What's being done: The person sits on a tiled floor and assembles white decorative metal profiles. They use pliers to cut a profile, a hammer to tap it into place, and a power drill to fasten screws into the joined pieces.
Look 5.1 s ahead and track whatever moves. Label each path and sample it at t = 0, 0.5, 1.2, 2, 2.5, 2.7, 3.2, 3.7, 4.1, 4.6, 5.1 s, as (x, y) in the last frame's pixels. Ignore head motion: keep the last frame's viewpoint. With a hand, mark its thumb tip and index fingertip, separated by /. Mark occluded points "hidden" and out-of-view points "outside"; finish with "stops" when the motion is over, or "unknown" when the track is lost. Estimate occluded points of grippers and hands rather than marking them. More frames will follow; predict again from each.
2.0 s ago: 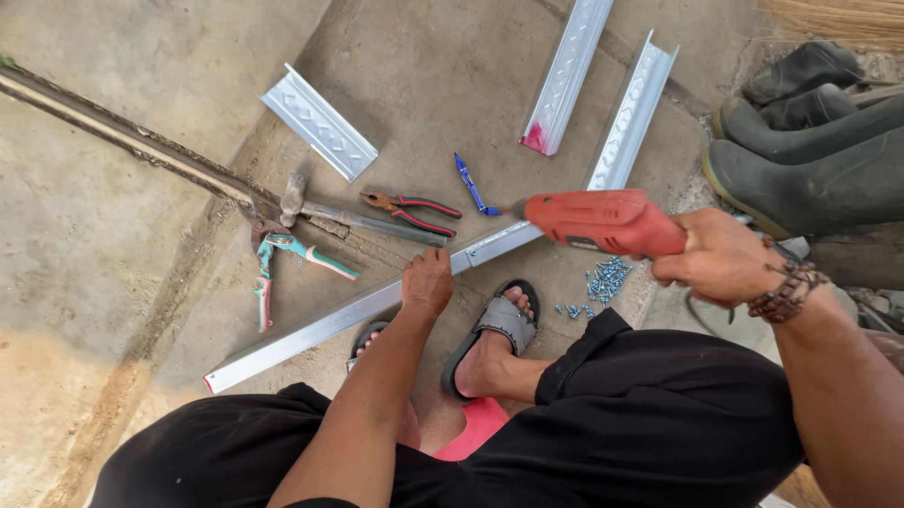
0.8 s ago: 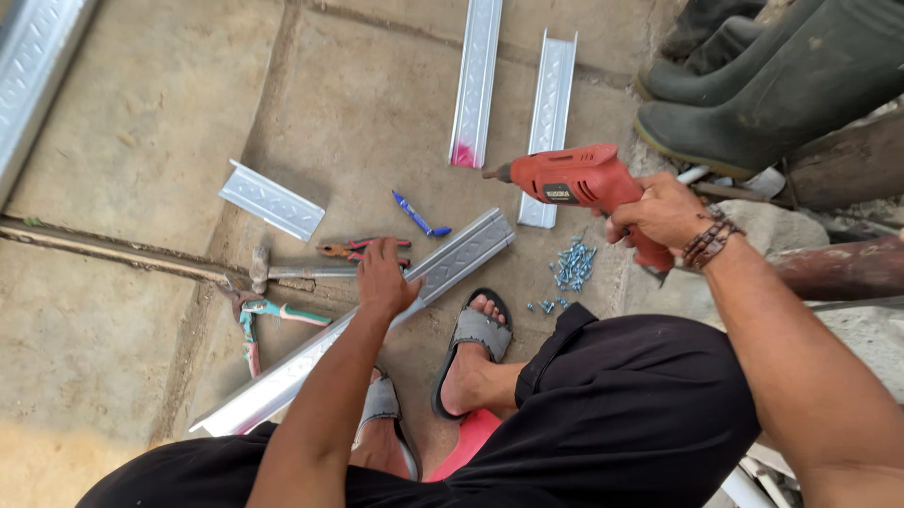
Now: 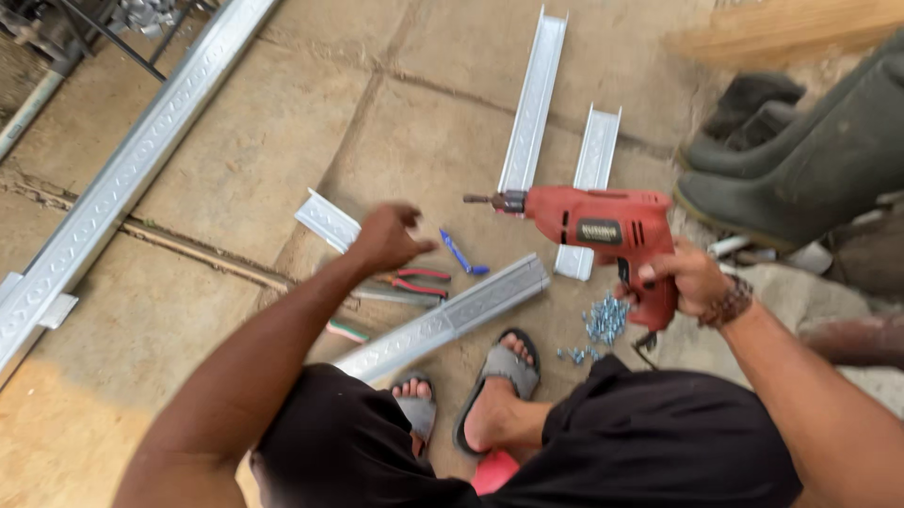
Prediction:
red power drill: (600, 226) (493, 216) (472, 253) (460, 252) (501, 261) (503, 248) (513, 254) (513, 256) (510, 236) (503, 245) (565, 267)
long joined white metal profile: (388, 353) (388, 353) (388, 353) (388, 353) (388, 353) (388, 353) (388, 353) (388, 353) (388, 353) (388, 353) (401, 338)
small silver screw: hidden hidden hidden hidden hidden (570, 303) (594, 234) (579, 239) (517, 153) (450, 126) (481, 195)
left hand: (441, 249)/(421, 217) (497, 180)/(485, 171) (494, 277)/(498, 230) (478, 278)/(477, 243) (512, 288)/(516, 244) (515, 273)/(516, 232) (525, 274)/(531, 238) (526, 275)/(530, 241) (533, 247)/(525, 220) (505, 200)/(510, 204) (473, 328)/(456, 299)
right hand: (646, 272)/(611, 237) (523, 274)/(521, 224) (507, 273)/(491, 246) (588, 289)/(579, 277) (569, 299)/(573, 299) (556, 294)/(560, 293) (614, 238)/(604, 225) (589, 248)/(578, 237) (581, 276)/(581, 223) (502, 301)/(524, 258) (569, 321)/(564, 301)

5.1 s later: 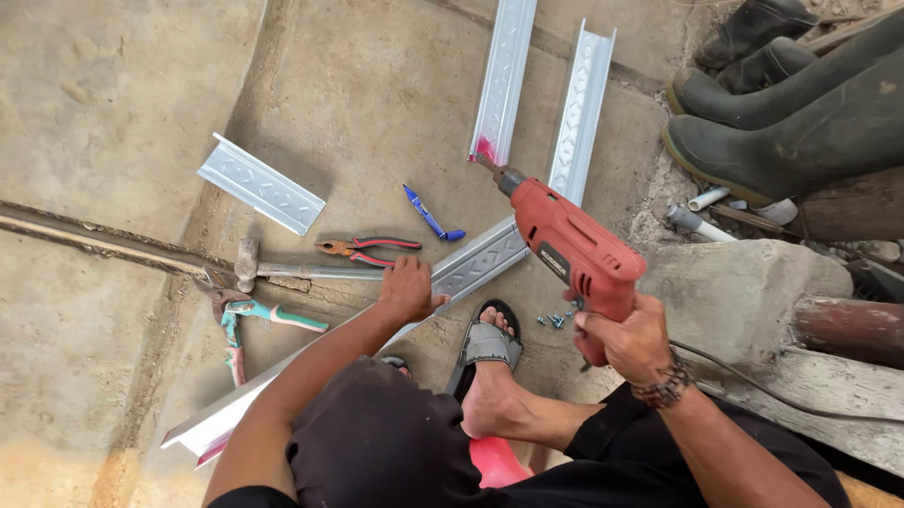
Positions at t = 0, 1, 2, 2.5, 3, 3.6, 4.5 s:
red power drill: (576, 251) (559, 311) (543, 304) (545, 305) (541, 301) (536, 290) (518, 292)
long joined white metal profile: (370, 325) (345, 355) (330, 371) (329, 368) (328, 372) (323, 376) (322, 377)
small silver screw: (472, 157) (454, 271) (444, 282) (447, 283) (444, 284) (442, 280) (432, 283)
left hand: (448, 299)/(425, 265) (436, 314)/(422, 297) (442, 310)/(433, 296) (453, 307)/(442, 291) stops
right hand: (582, 316)/(574, 291) (593, 368)/(592, 348) (577, 351)/(581, 325) (580, 351)/(590, 333) (578, 349)/(587, 327) (566, 333)/(581, 321) (554, 329)/(584, 325)

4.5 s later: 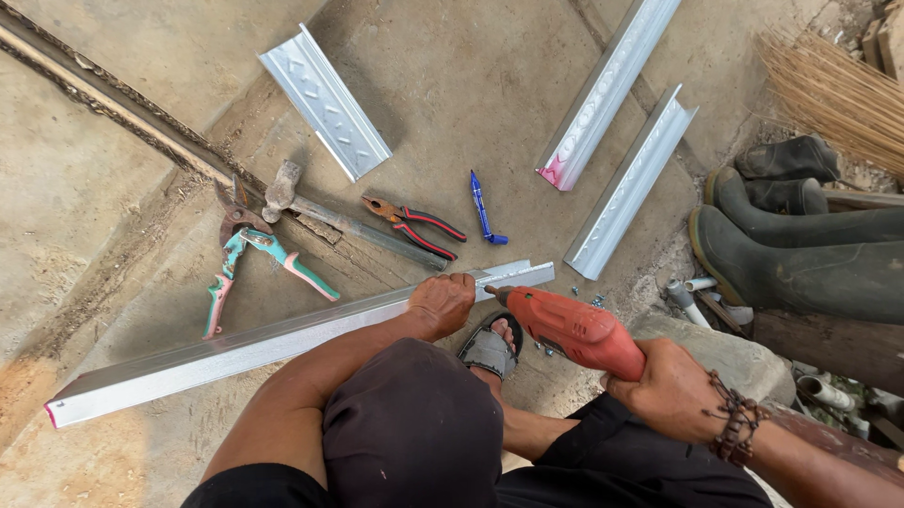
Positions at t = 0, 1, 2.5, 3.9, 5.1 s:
red power drill: (572, 329) (570, 325) (565, 330) (570, 328) (650, 263)
left hand: (458, 301)/(459, 285) (449, 308)/(442, 283) (443, 306)/(445, 276) (442, 306)/(444, 280) (432, 313)/(424, 287)
right hand: (605, 378)/(627, 381) (613, 376)/(621, 367) (616, 375)/(620, 364) (613, 377)/(618, 359) (652, 313)/(666, 282)

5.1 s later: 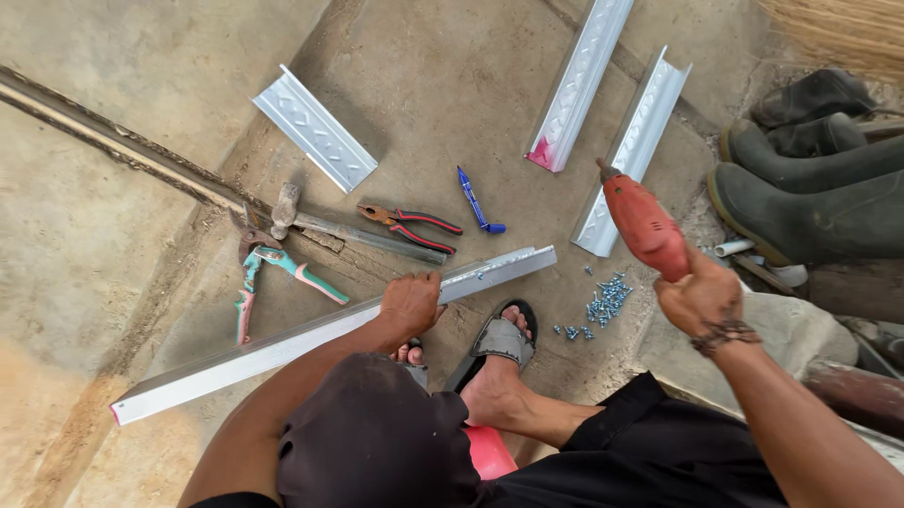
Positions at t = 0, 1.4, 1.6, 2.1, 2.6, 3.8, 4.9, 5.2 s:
red power drill: (646, 226) (591, 264) stops
long joined white metal profile: (336, 327) (383, 338) (390, 338) (346, 332) (367, 316) (359, 320) (352, 323) (364, 320)
left hand: (444, 309)/(434, 285) (442, 304)/(438, 317) (454, 311)/(452, 325) (442, 347)/(446, 292) (434, 305)/(438, 272) (449, 303)/(443, 283) (449, 294)/(440, 271) (450, 298)/(444, 268)
right hand: (663, 280)/(675, 245) (560, 310)/(586, 270) (506, 352)/(502, 302) (497, 317)/(483, 280) (496, 283)/(478, 254) (475, 294)/(464, 266) (535, 233)/(544, 210) (608, 274)/(606, 268)

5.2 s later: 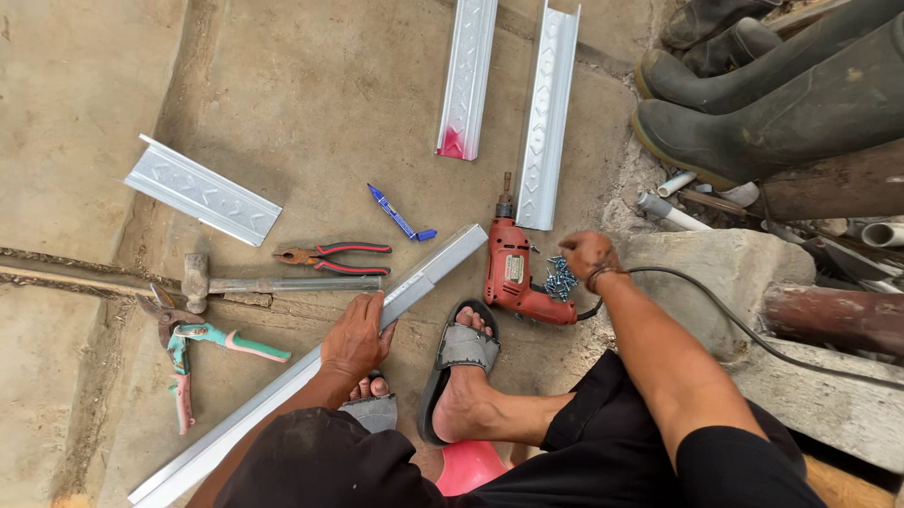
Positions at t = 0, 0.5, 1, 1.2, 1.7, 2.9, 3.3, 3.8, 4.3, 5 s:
red power drill: (511, 271) (511, 271) (511, 271) (511, 271) (511, 271) (497, 261) (501, 272) (540, 259) (529, 293) (491, 285)
long joined white metal profile: (311, 370) (303, 374) (301, 374) (303, 373) (302, 375) (322, 341) (325, 330) (330, 339) (329, 338) (324, 354)
small silver screw: hidden (566, 251) (530, 183) (516, 163) (512, 167) (507, 168) (511, 167) (514, 184) (465, 231) (441, 252)
left hand: (398, 319)/(382, 291) (399, 316)/(384, 289) (399, 319)/(384, 291) (399, 318)/(383, 291) (400, 320)/(383, 292) (413, 282)/(396, 266) (417, 268)/(398, 253) (420, 278)/(403, 250) (424, 265)/(417, 242) (429, 281)/(422, 261)
right hand: (558, 247)/(555, 241) (548, 243)/(555, 239) (522, 169)/(520, 166) (509, 151)/(510, 148) (501, 164)/(502, 161) (517, 276)/(529, 250) (513, 312)/(526, 256) (584, 304)/(590, 271) (617, 337)/(619, 324) (604, 329)/(590, 310)

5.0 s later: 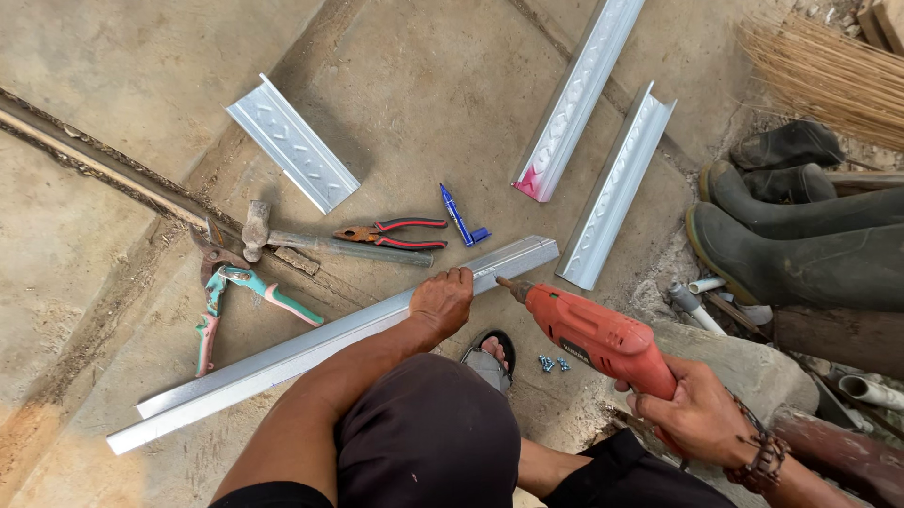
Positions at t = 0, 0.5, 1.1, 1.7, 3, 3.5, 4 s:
red power drill: (596, 336) (588, 319) (591, 301) (585, 290) (573, 270) stops
right hand: (636, 401)/(623, 379) (628, 378)/(619, 363) (630, 352)/(627, 351) (618, 337)/(620, 341) (609, 309)/(621, 322) (600, 317)/(625, 331) (605, 320)/(622, 333)

